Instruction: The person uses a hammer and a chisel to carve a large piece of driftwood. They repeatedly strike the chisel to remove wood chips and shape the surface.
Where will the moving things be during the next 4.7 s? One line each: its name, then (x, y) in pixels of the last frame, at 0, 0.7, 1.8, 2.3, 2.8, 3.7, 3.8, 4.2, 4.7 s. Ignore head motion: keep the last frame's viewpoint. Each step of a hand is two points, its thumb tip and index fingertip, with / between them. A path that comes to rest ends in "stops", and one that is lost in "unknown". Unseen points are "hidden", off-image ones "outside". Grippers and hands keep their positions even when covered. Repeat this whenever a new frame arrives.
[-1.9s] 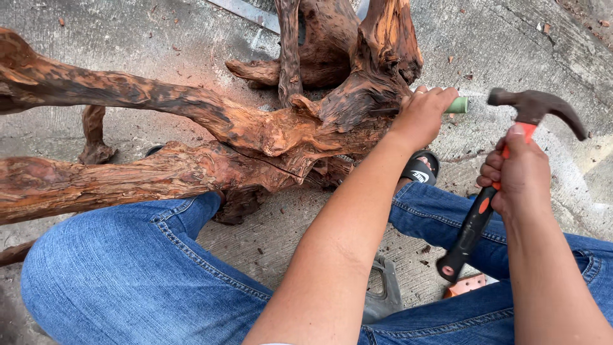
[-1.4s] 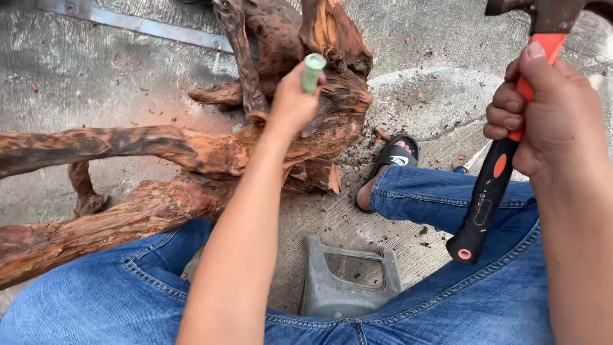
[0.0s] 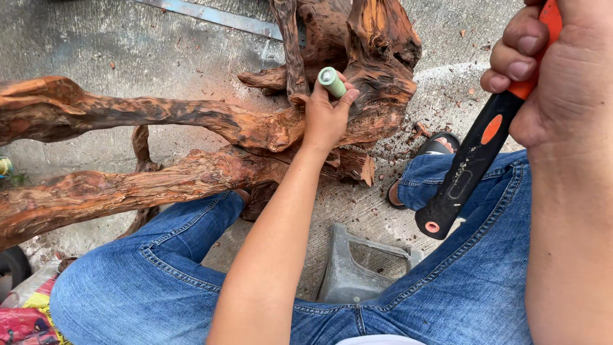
claw hammer with orange and black handle: (522, 84) (520, 119) (373, 109) (354, 105) (347, 96) (384, 96) (381, 86) (388, 82) (391, 80)
chisel with pale green handle: (333, 83) (346, 87) (341, 98) (343, 97) (339, 107) (353, 92) (356, 94) (353, 94) (343, 99)
left hand: (356, 92)/(347, 81) (366, 96)/(357, 86) (360, 106)/(352, 103) (358, 102)/(349, 97) (357, 109)/(345, 101) (370, 99)/(362, 88) (371, 101)/(365, 83) (370, 101)/(361, 92) (362, 100)/(352, 96)
right hand: outside/(548, 25) (533, 15)/(522, 54) (368, 127)/(358, 99) (358, 119)/(368, 99) (344, 108)/(361, 92) (380, 106)/(385, 88) (381, 101)/(399, 92) (388, 95)/(404, 86) (383, 94)/(399, 98)

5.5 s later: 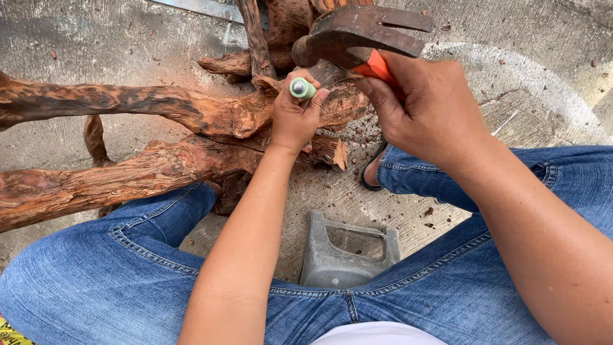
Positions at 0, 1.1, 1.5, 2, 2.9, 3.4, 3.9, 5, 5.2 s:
claw hammer with orange and black handle: (375, 65) (333, 98) (349, 114) (369, 96) (340, 105) (320, 108) (316, 119) (359, 56) (355, 69)
chisel with pale green handle: (303, 89) (292, 97) (305, 111) (292, 101) (294, 98) (294, 107) (294, 115) (288, 97) (290, 99)
left hand: (324, 91)/(314, 85) (315, 100)/(314, 93) (317, 111)/(318, 98) (312, 99)/(304, 96) (313, 105)/(310, 101) (312, 106)/(307, 96) (308, 111)/(307, 105) (310, 95)/(301, 91) (312, 98)/(303, 94)
right hand: (368, 83)/(371, 79) (335, 113)/(338, 91) (345, 125)/(344, 110) (354, 99)/(354, 90) (331, 125)/(323, 103) (325, 123)/(327, 107) (316, 127)/(328, 114) (348, 70)/(349, 49) (344, 83)/(358, 71)

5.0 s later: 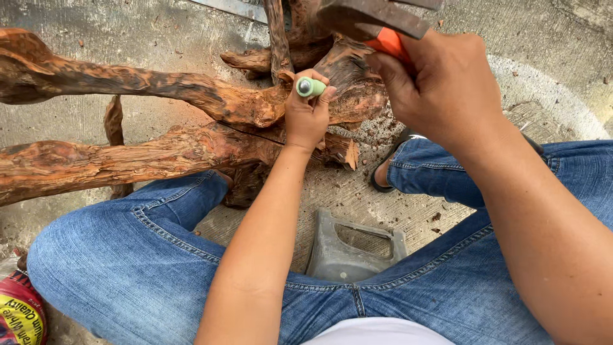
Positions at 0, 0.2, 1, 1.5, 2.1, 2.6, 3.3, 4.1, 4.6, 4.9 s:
claw hammer with orange and black handle: (389, 43) (384, 56) (339, 87) (315, 84) (354, 23) (373, 41) (339, 81) (303, 73) (303, 91) (370, 18)
chisel with pale green handle: (310, 87) (312, 90) (315, 96) (309, 100) (304, 80) (311, 83) (314, 88) (316, 84) (314, 80) (312, 77)
left hand: (332, 87)/(323, 82) (333, 90)/(325, 86) (331, 100)/(328, 93) (326, 99)/(322, 90) (328, 83)/(319, 79) (333, 83)/(325, 80) (334, 89)/(325, 80) (327, 89)/(324, 82) (330, 104)/(331, 97) (334, 79)/(323, 73)
right hand: (377, 56)/(379, 37) (372, 69)/(386, 59) (339, 101)/(357, 88) (315, 97)/(318, 77) (331, 42)/(351, 46) (356, 50)/(346, 26) (328, 84)/(340, 74) (308, 79)/(321, 74) (316, 91)/(324, 90) (357, 30)/(387, 43)

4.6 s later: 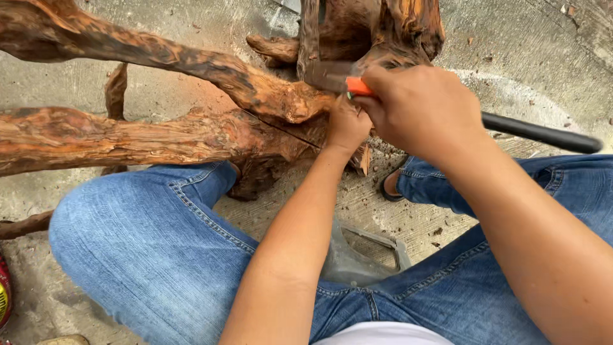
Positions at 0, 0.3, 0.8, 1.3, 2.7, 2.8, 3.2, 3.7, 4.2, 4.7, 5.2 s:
claw hammer with orange and black handle: (358, 86) (462, 19) (472, 63) (409, 61) (408, 40) (397, 59) (400, 62) (417, 63) (436, 44) (478, 61) (431, 99)
chisel with pale green handle: (354, 74) (355, 70) (366, 68) (362, 68) (360, 72) (366, 73) (371, 75) (373, 84) (363, 83) (362, 74) (366, 71)
left hand: (363, 101)/(365, 94) (377, 77)/(368, 69) (385, 76)/(380, 69) (376, 77)/(375, 67) (378, 82)/(372, 67) (376, 83)/(375, 66) (378, 85)/(379, 72) (385, 86)/(383, 77) (383, 86)/(377, 77) (381, 81)/(377, 73) (384, 85)/(383, 76)
right hand: (374, 88)/(381, 88) (440, 30)/(476, 50) (444, 63)/(444, 41) (403, 70)/(409, 53) (391, 60)/(405, 55) (393, 72)/(414, 61) (401, 78)/(420, 74) (406, 78)/(427, 74) (424, 56)/(430, 57) (460, 71)/(474, 67) (430, 111)/(438, 108)

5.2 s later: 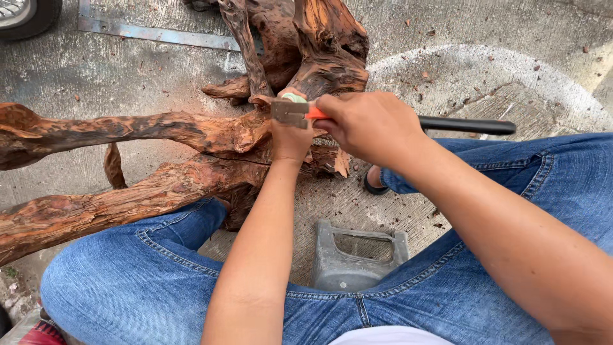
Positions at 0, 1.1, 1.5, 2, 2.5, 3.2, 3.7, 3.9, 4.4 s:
claw hammer with orange and black handle: (319, 112) (287, 100) (284, 97) (287, 122) (283, 93) (296, 103) (300, 76) (311, 88) (326, 79)
chisel with pale green handle: (293, 98) (292, 106) (293, 106) (294, 109) (294, 112) (299, 103) (302, 97) stops
left hand: (313, 104)/(309, 97) (304, 111)/(299, 102) (302, 114)/(301, 103) (307, 113)/(308, 105) (310, 111)/(300, 105) (307, 109)/(305, 100) (318, 101)/(305, 90) (313, 105)/(306, 94) (318, 98)/(303, 85)
right hand: (321, 123)/(330, 118) (288, 113)/(286, 97) (290, 111)/(305, 100) (292, 126)/(306, 114) (274, 108)/(263, 93) (299, 111)/(299, 101) (280, 86)/(292, 80) (307, 100)/(328, 88) (321, 87)/(338, 75)

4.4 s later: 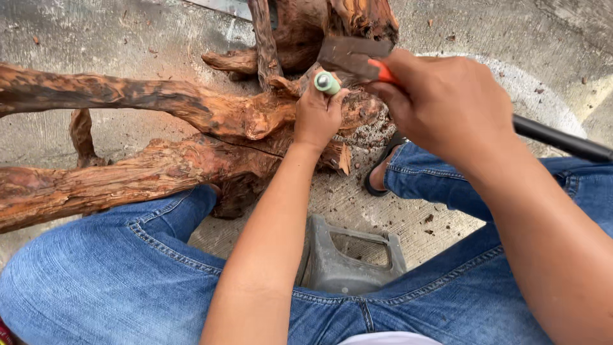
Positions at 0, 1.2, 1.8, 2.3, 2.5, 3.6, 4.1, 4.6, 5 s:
claw hammer with orange and black handle: (381, 71) (358, 53) (342, 70) (393, 27) (400, 61) (357, 124) (351, 84) (332, 121) (336, 94)
chisel with pale green handle: (328, 83) (327, 77) (327, 81) (309, 82) (312, 94) (325, 100) (319, 96) (312, 94) (306, 93)
left hand: (345, 87)/(330, 69) (345, 89)/(331, 74) (342, 92)/(330, 79) (332, 89)/(321, 79) (334, 99)/(323, 92) (335, 112)/(337, 96) (336, 105)/(328, 98) (334, 108)/(325, 100) (329, 97)/(315, 90)
right hand: (375, 79)/(395, 69) (352, 72)/(363, 67) (338, 83)/(347, 71) (378, 44)/(409, 60) (393, 76)/(407, 80) (363, 137)/(378, 131) (347, 113)/(362, 102) (324, 126)/(345, 126) (327, 102)/(343, 108)

